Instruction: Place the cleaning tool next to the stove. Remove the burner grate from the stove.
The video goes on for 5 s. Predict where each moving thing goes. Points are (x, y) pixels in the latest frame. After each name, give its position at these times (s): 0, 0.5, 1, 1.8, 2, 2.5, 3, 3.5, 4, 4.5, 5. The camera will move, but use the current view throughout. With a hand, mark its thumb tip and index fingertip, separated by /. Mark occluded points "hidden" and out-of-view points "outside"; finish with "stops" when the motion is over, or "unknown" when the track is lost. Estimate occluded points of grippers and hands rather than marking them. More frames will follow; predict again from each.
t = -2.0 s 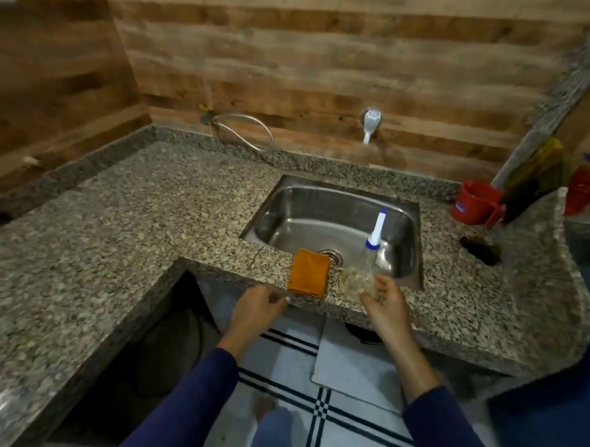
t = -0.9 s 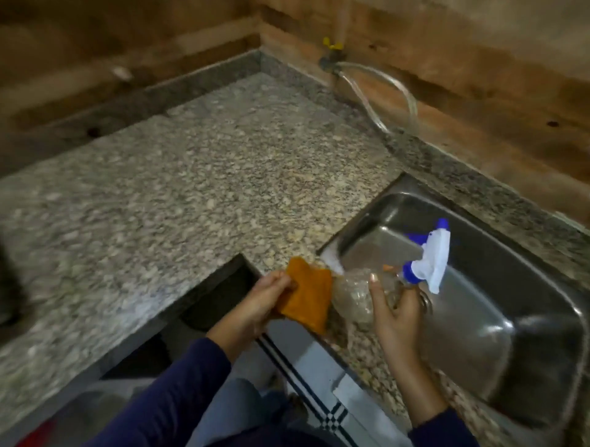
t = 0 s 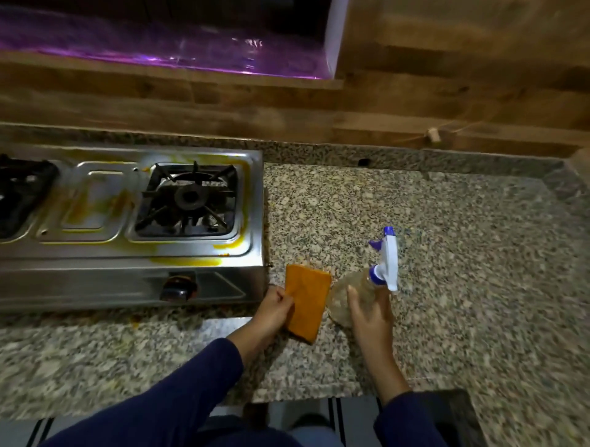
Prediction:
orange sponge cloth: (306, 300) (306, 300) (296, 303) (293, 298) stops
black square burner grate: (18, 195) (18, 195) (18, 195) (18, 195) (11, 198) (25, 200) (16, 198) outside outside outside outside
black square burner grate: (188, 199) (188, 199) (188, 199) (194, 199) (186, 191) (183, 178) (134, 158) (50, 160) outside outside outside
left hand: (292, 298)/(287, 300) (302, 323)/(292, 303) (255, 308)/(259, 285) (19, 251)/(28, 238) outside outside outside outside outside outside outside
right hand: (349, 291)/(366, 273) (350, 290)/(367, 275) (295, 298)/(296, 293) (225, 216)/(229, 215) (212, 201)/(215, 202) (199, 199)/(207, 201) (145, 173)/(153, 177) (62, 175)/(64, 176) outside outside outside

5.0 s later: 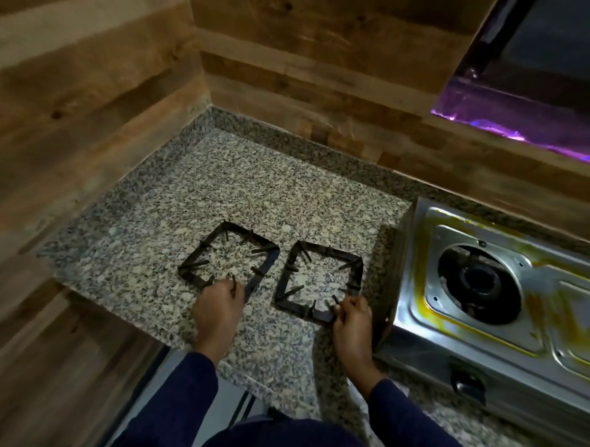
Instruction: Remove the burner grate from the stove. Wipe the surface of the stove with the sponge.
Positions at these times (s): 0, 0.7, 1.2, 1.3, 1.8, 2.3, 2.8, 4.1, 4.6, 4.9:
left hand: (240, 285)/(236, 306) outside outside outside outside outside outside outside outside (574, 415)/(552, 374)
right hand: (342, 314)/(335, 319) outside outside outside outside outside outside outside outside outside

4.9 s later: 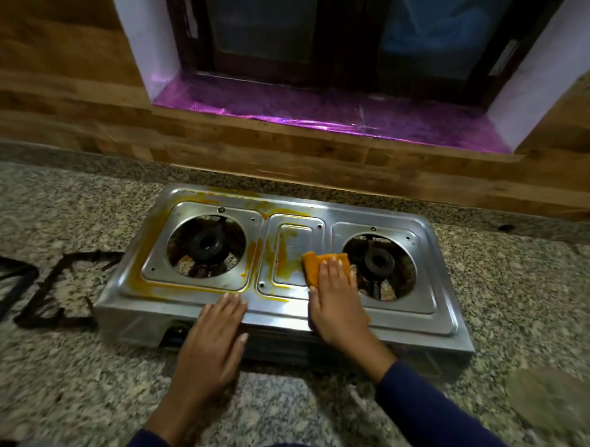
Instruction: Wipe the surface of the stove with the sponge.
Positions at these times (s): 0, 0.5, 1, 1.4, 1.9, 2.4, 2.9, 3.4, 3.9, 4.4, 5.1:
orange sponge cloth: (325, 270) (301, 206) (228, 268) (238, 225) (207, 292) (256, 204) (165, 181) (82, 245) (131, 288) (100, 281) (215, 268)
left hand: (244, 332)/(244, 304) (236, 340)/(240, 305) (214, 344)/(218, 308) (211, 346)/(218, 311) (208, 348)/(217, 313) (166, 332)/(167, 294) (104, 321)/(92, 284) (72, 305)/(70, 274) (91, 288)/(113, 262) (29, 272)/(106, 257) (116, 288)/(123, 258)
right hand: (314, 284)/(324, 259) (287, 212)/(309, 199) (255, 283)/(243, 263) (253, 237)/(257, 216) (241, 319)/(241, 286) (259, 210)/(277, 196) (175, 193)/(184, 177) (110, 262)/(108, 242) (183, 301)/(191, 272) (119, 295)/(152, 268) (236, 277)/(263, 255)

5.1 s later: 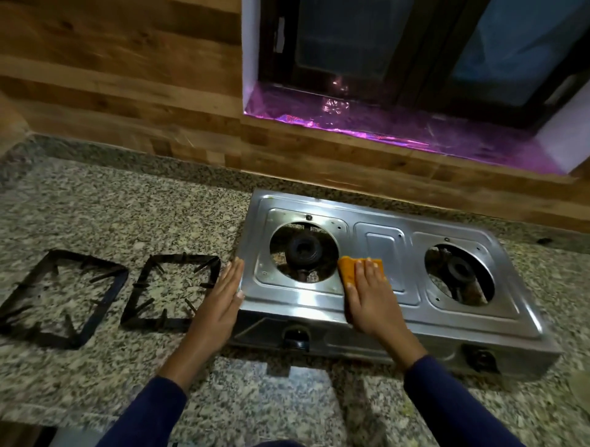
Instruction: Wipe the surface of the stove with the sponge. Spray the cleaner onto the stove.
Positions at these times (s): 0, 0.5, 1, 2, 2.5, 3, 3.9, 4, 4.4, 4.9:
orange sponge cloth: (359, 274) (305, 191) (269, 195) (428, 306) (258, 274) (496, 309) (555, 412) stops
clear spray bottle with white and blue nozzle: (581, 391) (581, 391) (581, 391) (581, 391) (581, 391) (581, 391) outside outside outside (532, 434)
left hand: (243, 290)/(241, 261) (242, 289)/(241, 259) (244, 288)/(240, 258) (232, 269)/(245, 256) (229, 260)/(240, 251) (453, 335)/(436, 306) (496, 362)/(492, 327) stops
right hand: (350, 281)/(360, 261) (302, 197)/(310, 187) (256, 205)/(270, 189) (420, 315)/(427, 305) (242, 290)/(250, 260) (491, 319)/(487, 302) outside outside outside (584, 407)/(571, 383)

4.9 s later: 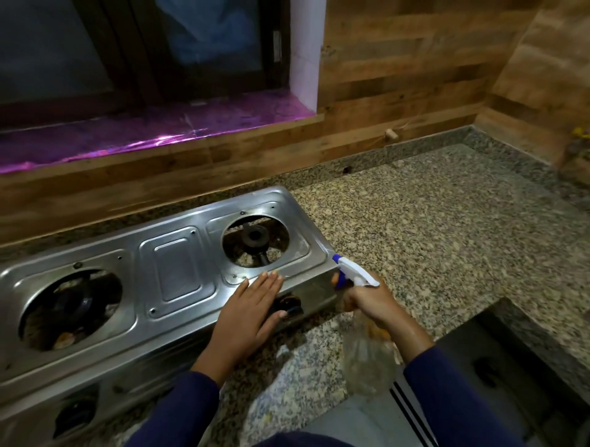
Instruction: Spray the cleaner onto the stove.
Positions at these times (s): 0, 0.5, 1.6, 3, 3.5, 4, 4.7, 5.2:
clear spray bottle with white and blue nozzle: (366, 336) (339, 329) (282, 368) (150, 423) (223, 403) (294, 417) (391, 378) (395, 344)
left hand: (283, 309)/(280, 278) (273, 317)/(267, 284) (187, 353)/(177, 317) outside (60, 421)/(48, 379) (171, 378)/(165, 335) (267, 327)/(258, 295) (285, 310)/(272, 281)
right hand: (349, 305)/(336, 290) (327, 296)/(321, 280) (245, 345)/(233, 330) (39, 418)/(15, 409) (159, 377)/(147, 366) (225, 394)/(206, 354) (367, 325)/(357, 295) (381, 303)/(372, 284)

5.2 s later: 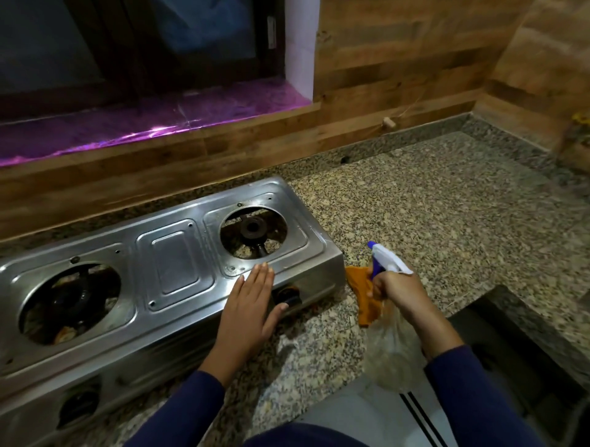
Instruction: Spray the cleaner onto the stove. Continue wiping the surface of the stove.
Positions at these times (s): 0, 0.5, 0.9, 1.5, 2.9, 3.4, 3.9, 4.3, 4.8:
orange sponge cloth: (363, 294) (363, 294) (363, 294) (363, 294) (196, 295) (183, 293) outside (27, 264) (190, 219)
clear spray bottle with white and blue nozzle: (393, 332) (399, 253) (408, 252) (419, 265) (419, 265) (419, 265) hidden hidden hidden
left hand: (284, 300)/(270, 272) (281, 306)/(271, 271) (283, 305)/(271, 272) (283, 306)/(271, 273) (73, 404)/(56, 369) outside outside outside outside
right hand: (379, 292)/(370, 273) (402, 226)/(406, 210) (417, 225)/(424, 213) (413, 244)/(458, 242) (149, 309)/(158, 277) (152, 298)/(174, 269) outside outside/(18, 242) (171, 217)/(189, 200)

